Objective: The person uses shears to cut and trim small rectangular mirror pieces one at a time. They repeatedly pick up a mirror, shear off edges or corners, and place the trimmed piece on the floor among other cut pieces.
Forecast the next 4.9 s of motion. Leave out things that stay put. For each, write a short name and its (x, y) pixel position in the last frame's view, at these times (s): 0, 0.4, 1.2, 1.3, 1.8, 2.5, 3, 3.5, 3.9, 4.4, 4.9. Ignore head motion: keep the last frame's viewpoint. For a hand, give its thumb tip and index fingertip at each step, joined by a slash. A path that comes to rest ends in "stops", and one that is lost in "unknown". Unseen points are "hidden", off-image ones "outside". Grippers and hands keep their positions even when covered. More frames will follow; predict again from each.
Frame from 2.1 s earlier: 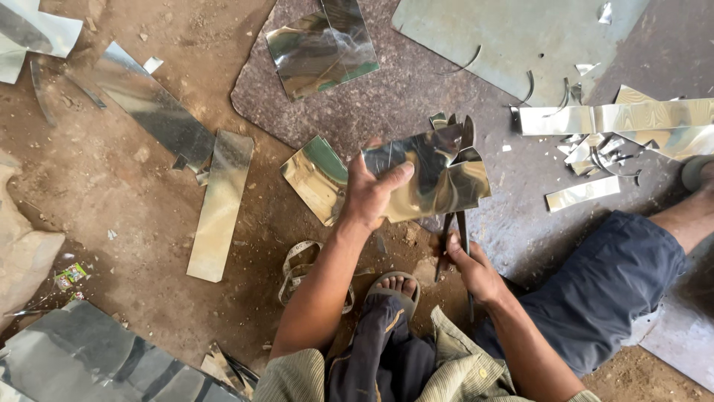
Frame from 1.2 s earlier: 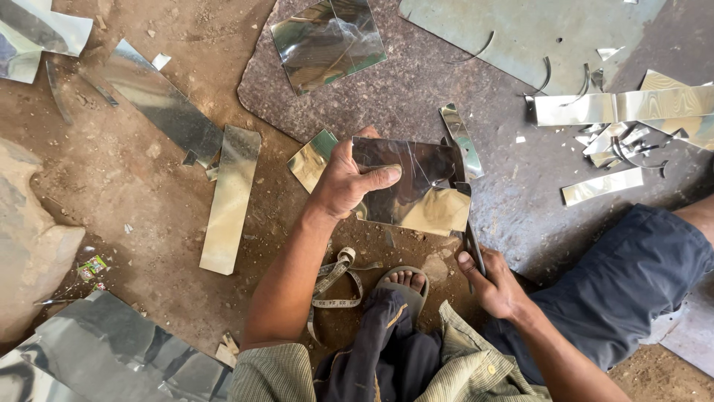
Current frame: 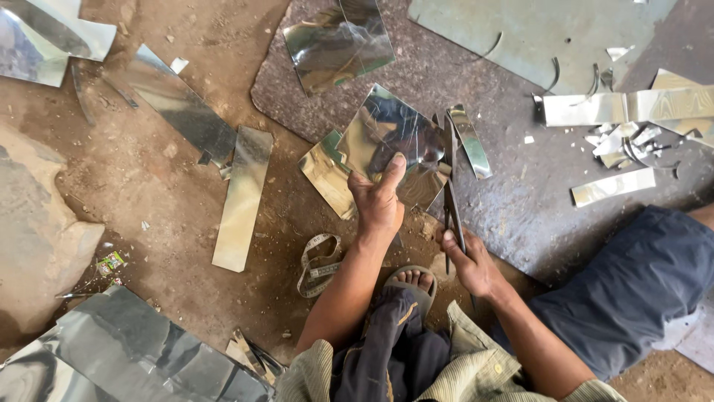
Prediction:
shiny scored metal sheet piece: (396, 145) (392, 143) (400, 148) (404, 151) (445, 125) (431, 166) (438, 169) (431, 172) (381, 162) (389, 163) (389, 138)
long black metal shears: (451, 195) (453, 202) (454, 202) (458, 197) (488, 188) (466, 223) (466, 223) (456, 210) (450, 201) (450, 210) (459, 194)
left hand: (401, 161)/(396, 166) (397, 164)/(391, 158) (404, 166)/(398, 157) (411, 168)/(407, 150) (444, 136)/(434, 119) (415, 181)/(418, 176) (401, 172)/(406, 159) (418, 179)/(423, 168) (372, 164)/(375, 161) (378, 183)/(364, 161) (372, 158)/(368, 131)
right hand: (447, 233)/(444, 243) (449, 239)/(461, 259) (452, 235)/(451, 250) (456, 232)/(452, 246) (472, 217)/(479, 247) (481, 167)/(470, 177) (467, 178)/(463, 180) (457, 184)/(456, 193) (471, 250)/(487, 243) (452, 245)/(461, 249) (468, 243)/(458, 244)

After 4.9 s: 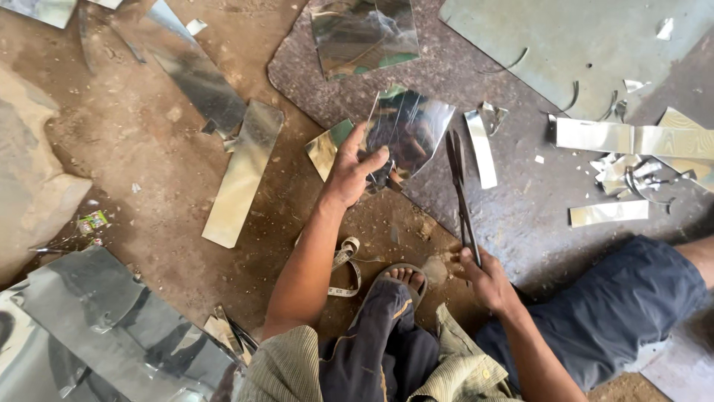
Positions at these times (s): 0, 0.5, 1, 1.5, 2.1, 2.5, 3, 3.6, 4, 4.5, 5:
shiny scored metal sheet piece: (406, 134) (411, 112) (411, 116) (411, 116) (412, 119) (410, 126) (407, 131) (395, 99) (333, 54) (348, 44) outside
long black metal shears: (462, 201) (453, 186) (451, 186) (452, 189) (453, 192) (449, 194) (446, 199) (444, 168) (412, 129) (425, 121) (445, 84)
left hand: (387, 152)/(386, 123) (392, 137)/(386, 103) (393, 140)/(384, 102) (390, 141)/(382, 108) (392, 146)/(388, 113) (388, 152)/(384, 120) (384, 158)/(379, 119) (355, 151)/(357, 112) (322, 108)/(326, 77) (334, 90)/(332, 48) (386, 22)/(402, 6)
right hand: (464, 250)/(453, 249) (452, 236)/(444, 231) (446, 241)/(439, 232) (445, 244)/(440, 240) (445, 243)/(447, 255) (439, 259)/(433, 228) (437, 276)/(434, 256) (436, 232)/(431, 215) (401, 187)/(406, 184) (408, 173)/(414, 173) (420, 143)/(414, 143)

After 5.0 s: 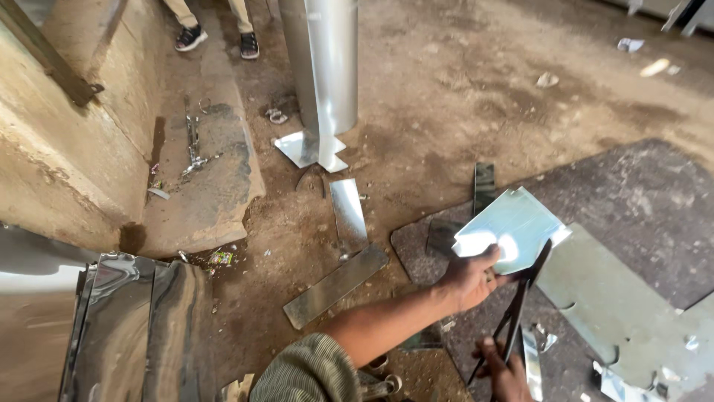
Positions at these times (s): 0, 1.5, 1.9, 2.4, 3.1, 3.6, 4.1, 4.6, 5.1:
shiny scored metal sheet piece: (511, 231) (487, 275) (483, 286) (486, 294) (480, 296) (482, 297) (474, 298) (484, 307) (482, 304)
long black metal shears: (519, 305) (500, 343) (498, 356) (487, 398) (481, 392) (479, 392) (478, 384) (489, 377) (486, 374)
left hand: (501, 247)/(508, 246) (474, 283)/(485, 281) (468, 296)/(477, 293) (473, 308)/(480, 303) (465, 312)/(476, 310) (468, 313)/(479, 315) (462, 312)/(468, 309) (474, 323)/(480, 323) (470, 320)/(476, 318)
right hand: (487, 340)/(479, 342) (482, 362)/(474, 361) (477, 384)/(468, 386) outside outside outside outside outside (470, 400)/outside

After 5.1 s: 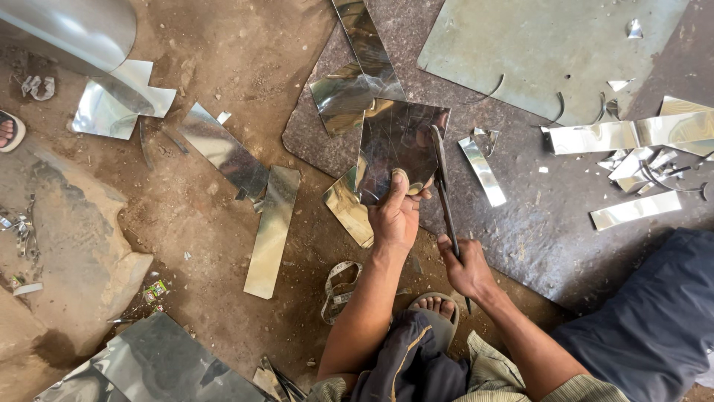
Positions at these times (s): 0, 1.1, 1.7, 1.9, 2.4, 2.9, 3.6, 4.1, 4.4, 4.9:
shiny scored metal sheet piece: (402, 150) (403, 152) (402, 155) (405, 160) (400, 155) (403, 161) (418, 127) (414, 123) (420, 123) (424, 128)
long black metal shears: (445, 201) (451, 197) (457, 202) (458, 202) (459, 209) (458, 213) (457, 206) (447, 199) (450, 203) (450, 205)
left hand: (399, 176)/(404, 167) (402, 183)/(402, 173) (402, 182)/(397, 161) (402, 183)/(400, 164) (391, 173)/(395, 154) (383, 176)/(388, 156) (405, 159)/(406, 148) (404, 147)/(402, 147) (406, 147)/(404, 146) (410, 153)/(410, 149)
right hand: (442, 236)/(454, 265) (446, 229)/(455, 250) (456, 237)/(459, 259) (457, 236)/(459, 260) (461, 249)/(472, 275) (463, 256)/(468, 276) (455, 250)/(469, 266) (447, 236)/(456, 257) (453, 241)/(469, 268) (455, 249)/(444, 254)

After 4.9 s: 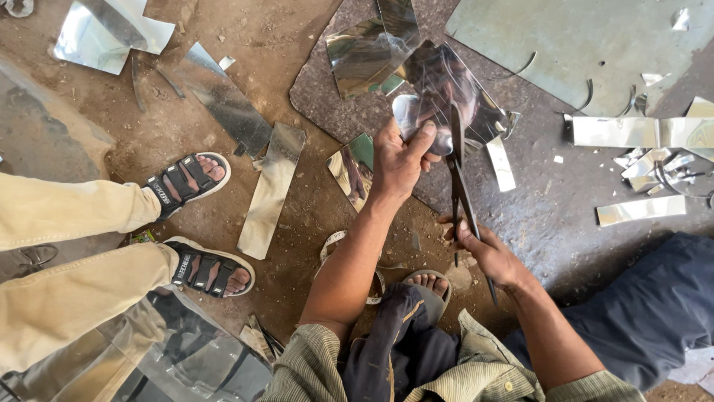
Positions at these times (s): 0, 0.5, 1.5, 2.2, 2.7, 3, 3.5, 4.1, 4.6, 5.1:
shiny scored metal sheet piece: (448, 98) (448, 104) (424, 140) (455, 145) (469, 151) (473, 155) (475, 158) (472, 162) (475, 170) (444, 149)
long black metal shears: (459, 184) (458, 187) (461, 195) (472, 201) (474, 201) (480, 205) (480, 209) (479, 210) (481, 209) (468, 200)
left hand: (429, 124)/(429, 120) (430, 130)/(429, 128) (415, 120)/(413, 114) (447, 135)/(451, 120) (468, 135)/(472, 115) (473, 140)/(474, 127) (473, 142)/(476, 120) (466, 148)/(467, 132) (470, 155)/(475, 134) (442, 134)/(440, 118)
right hand: (458, 230)/(444, 233) (454, 225)/(463, 251) (482, 240)/(473, 237) (465, 232)/(448, 246) (459, 229)/(452, 236) (459, 233)/(453, 241) (457, 233)/(455, 246) (464, 229)/(458, 248) (462, 233)/(456, 249) (468, 245)/(449, 234)

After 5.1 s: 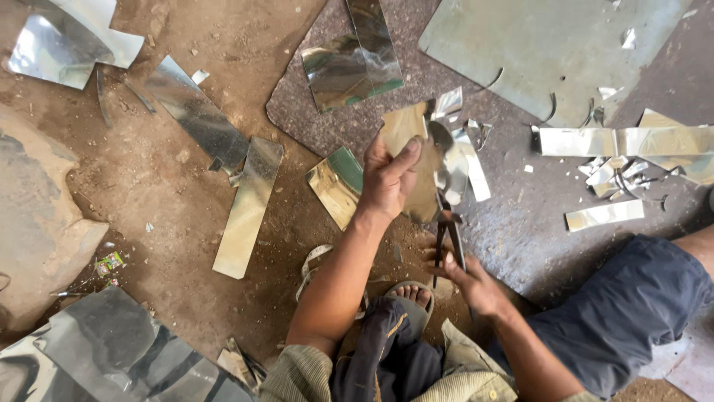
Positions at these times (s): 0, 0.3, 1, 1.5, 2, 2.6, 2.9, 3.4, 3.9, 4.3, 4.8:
shiny scored metal sheet piece: (419, 162) (419, 186) (408, 200) (411, 195) (389, 169) (389, 170) (391, 179) stops
long black metal shears: (445, 210) (452, 217) (440, 210) (437, 208) (486, 217) (456, 228) stops
left hand: (417, 148)/(415, 132) (409, 170)/(407, 152) (400, 181)/(408, 158) (404, 177)/(414, 159) (397, 155)/(398, 144) (397, 160)/(403, 136) (399, 167)/(407, 140) (402, 171)/(401, 141) (405, 173)/(408, 142) (410, 179)/(419, 142) (408, 178)/(413, 137)
right hand: (447, 254)/(428, 244) (441, 248)/(431, 234) (436, 242)/(434, 255) (430, 242)/(435, 264) (473, 250)/(471, 265) (464, 267)/(458, 264) (463, 265)/(456, 264) (461, 266)/(456, 262) (461, 268)/(454, 262) (462, 264)/(469, 281) (461, 265)/(467, 283)

